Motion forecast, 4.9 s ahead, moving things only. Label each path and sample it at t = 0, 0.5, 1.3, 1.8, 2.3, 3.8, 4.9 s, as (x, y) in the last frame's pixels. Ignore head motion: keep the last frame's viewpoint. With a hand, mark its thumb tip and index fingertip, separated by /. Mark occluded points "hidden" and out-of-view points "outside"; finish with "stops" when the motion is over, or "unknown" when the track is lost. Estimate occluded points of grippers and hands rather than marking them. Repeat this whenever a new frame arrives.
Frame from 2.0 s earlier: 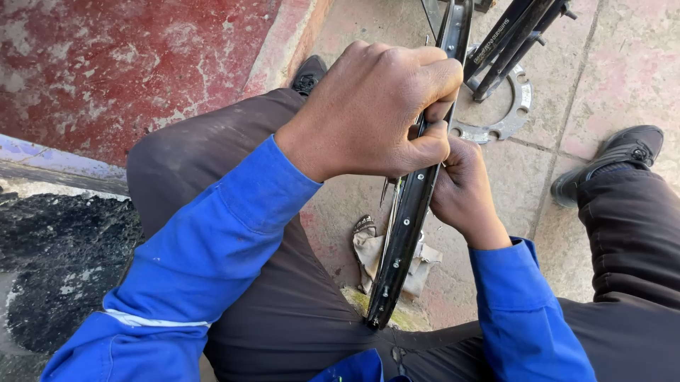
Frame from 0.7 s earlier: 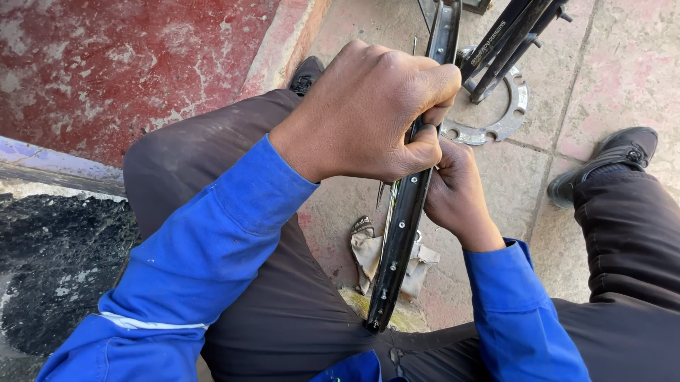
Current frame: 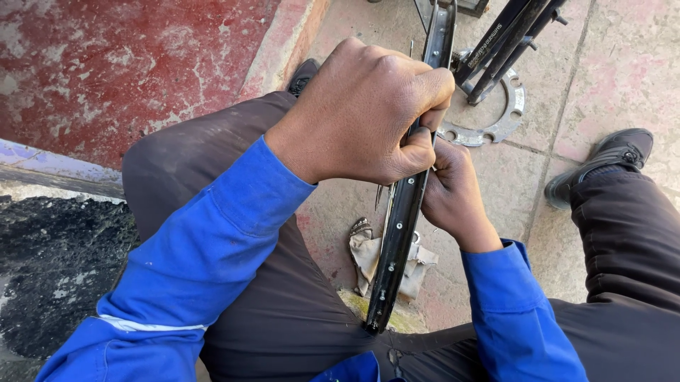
left hand: (413, 130)/(413, 120) (420, 129)/(410, 113) (416, 137)/(419, 117) (416, 131)/(405, 122) (442, 103)/(422, 110) (426, 69)/(401, 77) (441, 63)/(426, 27)
right hand: (403, 164)/(405, 168) (401, 164)/(406, 168) (398, 165)/(396, 160) (402, 163)/(400, 165) (403, 165)/(397, 171) (411, 161)/(394, 155) (419, 160)/(411, 153)

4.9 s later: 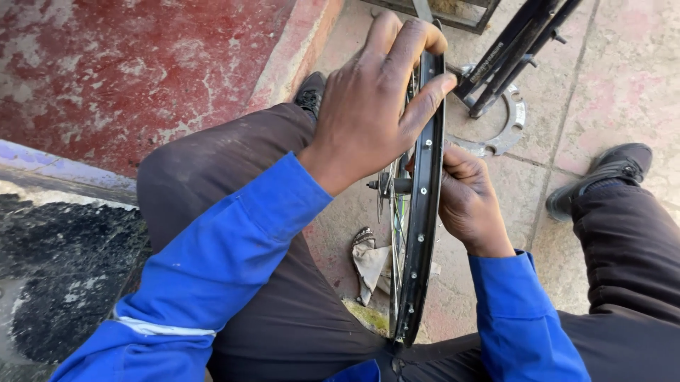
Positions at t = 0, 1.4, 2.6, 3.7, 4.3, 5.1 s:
left hand: (448, 79)/(435, 46) (422, 130)/(404, 127) (420, 142)/(413, 127) (425, 148)/(430, 119) (427, 132)/(406, 125) (421, 139)/(416, 127)

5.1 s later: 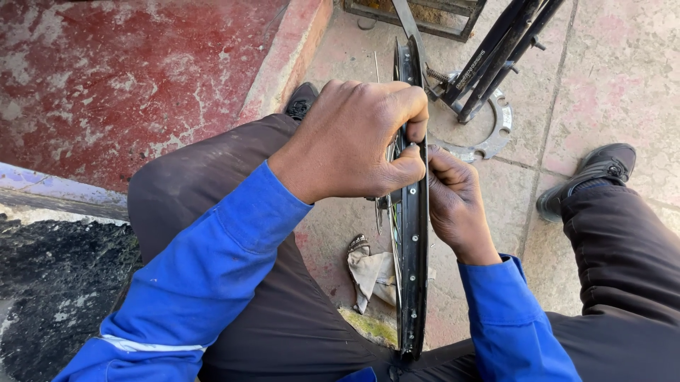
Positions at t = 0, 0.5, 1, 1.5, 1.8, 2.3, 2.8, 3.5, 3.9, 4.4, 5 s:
left hand: (409, 149)/(404, 137) (413, 141)/(395, 134) (409, 151)/(403, 136) (411, 146)/(394, 138) (411, 144)/(396, 134) (415, 143)/(397, 128) (411, 150)/(411, 123) (407, 133)/(397, 126) (404, 131)/(388, 128) (403, 132)/(398, 111) (405, 129)/(391, 121)
right hand: (413, 170)/(404, 165) (412, 168)/(401, 164) (412, 170)/(401, 165) (410, 169)/(400, 162) (412, 168)/(401, 162) (411, 180)/(399, 183) (417, 178)/(404, 166) (408, 174)/(395, 164) (408, 177)/(395, 172) (409, 179)/(399, 167) (407, 173)/(392, 167)

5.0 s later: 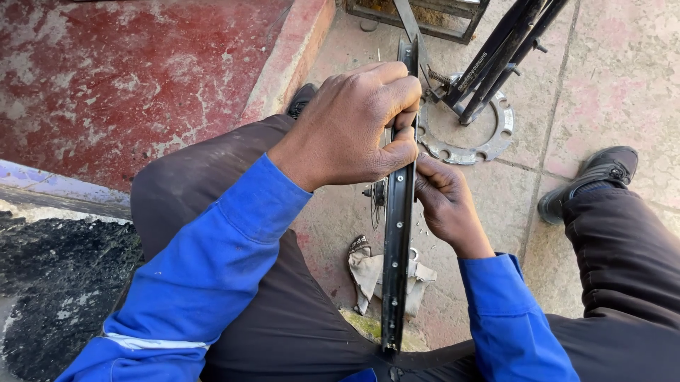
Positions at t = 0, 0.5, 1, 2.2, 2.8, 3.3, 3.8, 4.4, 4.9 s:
left hand: (404, 129)/(390, 121) (405, 129)/(392, 122) (400, 131)/(397, 124) (400, 137)/(399, 118) (400, 128)/(392, 121) (397, 141)/(399, 117) (396, 133)/(393, 124) (404, 117)/(395, 111) (444, 115)/(418, 126)
right hand: (407, 174)/(393, 169) (409, 174)/(396, 161) (408, 174)/(395, 162) (406, 175)/(394, 165) (406, 176)/(393, 168) (405, 176)/(394, 170) (405, 177)/(393, 169) (405, 176)/(392, 169) (396, 175)/(392, 153)

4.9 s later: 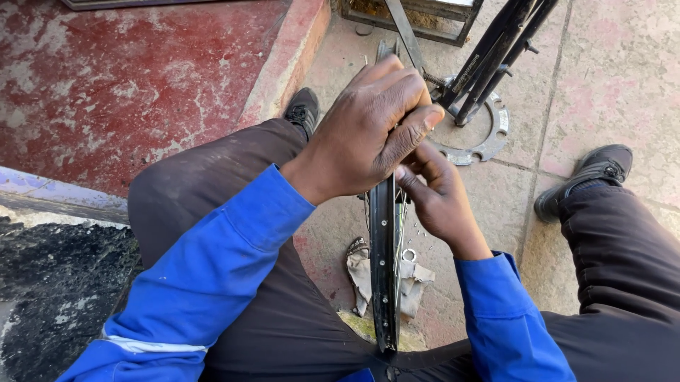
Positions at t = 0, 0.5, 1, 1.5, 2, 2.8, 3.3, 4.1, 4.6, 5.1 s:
black bicycle wheel: (384, 197) (385, 201) (380, 192) (382, 197) (393, 194) (411, 193) (427, 192) (420, 193) (419, 194) (432, 192)
left hand: (436, 113)/(411, 124) (446, 164)/(427, 154) (407, 93)/(371, 60) (405, 104)/(397, 71) (419, 89)/(420, 81) (421, 111)/(417, 64) (436, 125)/(417, 69) (421, 177)/(424, 154) (415, 172)/(412, 162) (443, 156)/(434, 110)
right hand: (393, 174)/(389, 152) (474, 122)/(416, 145) (466, 178)/(459, 183) (458, 191)/(448, 189) (396, 213)/(385, 204) (407, 202)/(397, 193) (417, 198)/(413, 185) (421, 193)/(413, 182) (418, 191)/(410, 185) (428, 184)/(425, 177)

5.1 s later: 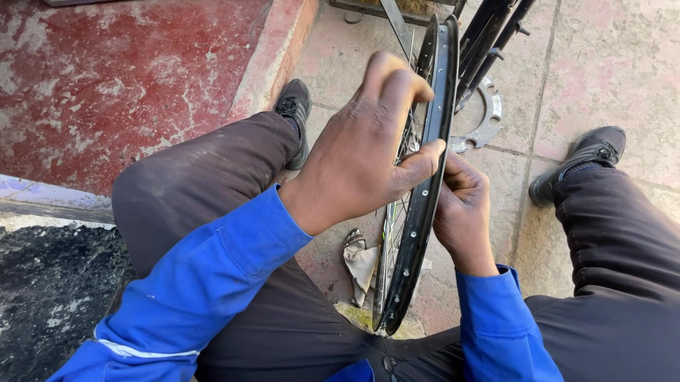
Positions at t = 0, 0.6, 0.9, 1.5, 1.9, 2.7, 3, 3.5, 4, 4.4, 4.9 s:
black bicycle wheel: (423, 180) (415, 176) (416, 177) (412, 177) stops
left hand: (432, 143)/(421, 96) (417, 148)/(423, 152) (422, 151)/(416, 156) (424, 153)/(412, 152) (418, 150)/(405, 152) (417, 149)/(414, 143) (409, 144)/(416, 143) (412, 148)/(418, 147) (416, 148)/(408, 147) (409, 143)/(419, 138) (413, 142)/(420, 142)
right hand: (419, 172)/(416, 165) (412, 166)/(422, 166) (414, 165)/(424, 171) (410, 161)/(415, 176) (401, 209)/(409, 196) (409, 188)/(403, 189) (415, 181)/(402, 188) (406, 188)/(403, 190) (398, 198)/(397, 199) (413, 182)/(411, 184) (404, 186)/(403, 187)

